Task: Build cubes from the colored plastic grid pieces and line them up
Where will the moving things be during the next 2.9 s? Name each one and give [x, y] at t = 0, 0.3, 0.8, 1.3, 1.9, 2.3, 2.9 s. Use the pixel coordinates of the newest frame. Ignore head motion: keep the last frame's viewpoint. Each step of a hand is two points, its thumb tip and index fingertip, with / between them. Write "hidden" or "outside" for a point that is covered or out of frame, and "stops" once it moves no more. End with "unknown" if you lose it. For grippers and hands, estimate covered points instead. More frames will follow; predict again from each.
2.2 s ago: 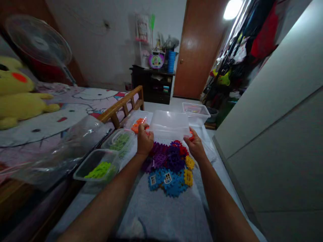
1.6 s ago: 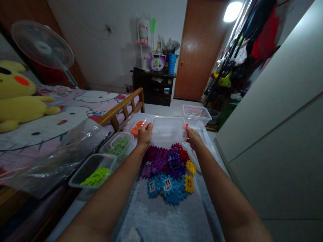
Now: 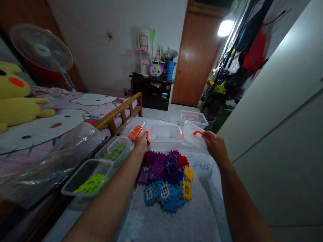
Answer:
clear lid with orange handle: [196, 136] [167, 130] [162, 131] [166, 132] stops
right hand: [203, 136]/[200, 135] [175, 126]/[172, 127] [167, 128]/[165, 130] [182, 129]/[184, 125] [180, 136]/[179, 133] [181, 136]/[178, 131] [191, 143]/[191, 142]

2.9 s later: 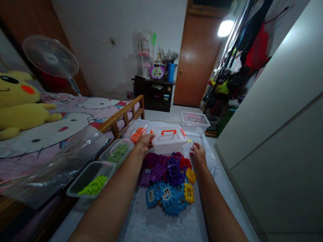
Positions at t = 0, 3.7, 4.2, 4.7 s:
clear storage box with orange latches: [169, 143] [173, 126] stops
clear lid with orange handle: [169, 134] [173, 118] stops
left hand: [156, 135]/[153, 135] [164, 122]/[164, 123] unknown
right hand: [193, 145]/[193, 144] [188, 149]/[185, 147] stops

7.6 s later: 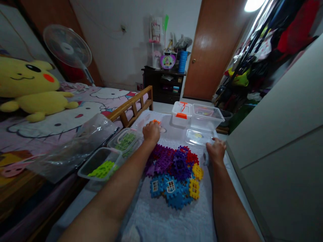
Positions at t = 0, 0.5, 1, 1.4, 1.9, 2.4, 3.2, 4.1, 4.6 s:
clear plastic container: [153, 124] [157, 122] [161, 126] [165, 135] [172, 147] [171, 146] [175, 140] [164, 128] [170, 129]
bunch of orange grid pieces: [155, 124] [164, 122] [168, 128] [168, 136] [174, 151] [171, 154] [168, 159] stops
bunch of magenta-purple grid pieces: [161, 159] [161, 162] [133, 159] [129, 160] stops
bunch of dark violet grid pieces: [181, 164] [181, 164] [178, 160] [176, 158] [184, 169] stops
left hand: [157, 127]/[157, 126] [160, 133]/[164, 130] [160, 142]/[165, 139] [162, 150]/[166, 148] [165, 166]/[170, 163] [160, 157]/[152, 140] [163, 140]/[163, 129] [155, 123]/[150, 124] [157, 125]/[157, 126]
right hand: [208, 143]/[210, 138] [169, 176]/[168, 153] [155, 161]/[158, 151] [173, 164]/[176, 151] [186, 152]/[187, 145] [183, 155]/[189, 143] [193, 140]/[191, 140] [210, 145]/[209, 142] unknown

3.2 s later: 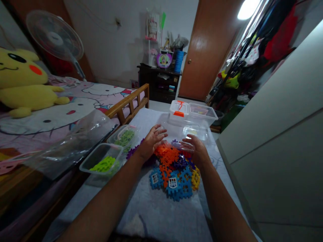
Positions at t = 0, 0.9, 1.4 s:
clear plastic container: [174, 136] [163, 125] [168, 127]
left hand: [164, 135]/[162, 126] [154, 121]/[149, 121] [155, 123]/[155, 124]
right hand: [191, 136]/[188, 136] [205, 142]/[204, 139] unknown

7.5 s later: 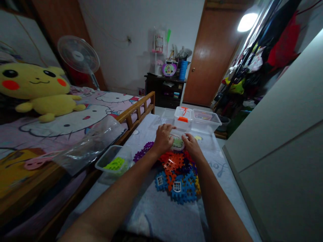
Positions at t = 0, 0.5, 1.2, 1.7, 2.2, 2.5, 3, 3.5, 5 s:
small clear box with pink latches: [175, 143] [172, 143] [171, 143] [171, 143] [170, 143] [170, 142] [160, 141] [157, 142] [168, 144]
small clear lid with pink handle: [175, 141] [172, 140] [171, 140] [171, 140] [170, 139] [174, 136] [189, 143] [180, 147] [169, 141]
bunch of green grid pieces: [176, 143] [172, 142] [171, 143] [172, 144] [171, 144] [171, 144] [158, 143] [157, 143] [179, 163]
left hand: [171, 137]/[176, 129] [162, 134]/[163, 137] [158, 135]/[160, 139] [158, 134]/[160, 139] [159, 138]/[162, 137] [169, 151]/[163, 130] [162, 149]/[159, 130] [157, 150]/[161, 131] unknown
right hand: [182, 135]/[180, 136] [184, 136]/[181, 135] [183, 137]/[181, 141] [186, 137]/[183, 140] [177, 137]/[175, 137] [182, 133]/[180, 136] [188, 145]/[188, 146] [182, 144]/[181, 145] [183, 136]/[177, 133]

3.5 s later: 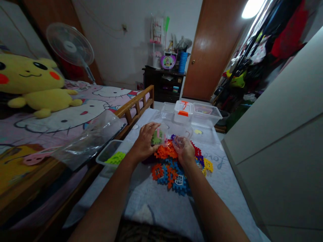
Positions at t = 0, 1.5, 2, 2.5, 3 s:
small clear box with pink latches: [157, 136] [169, 138] stops
small clear lid with pink handle: [181, 141] [170, 134] stops
bunch of green grid pieces: [157, 138] [179, 156] stops
right hand: [182, 137]/[182, 139] [184, 130]/[178, 127] [177, 134]/[171, 131] [180, 139]/[181, 124] [178, 137]/[181, 128]

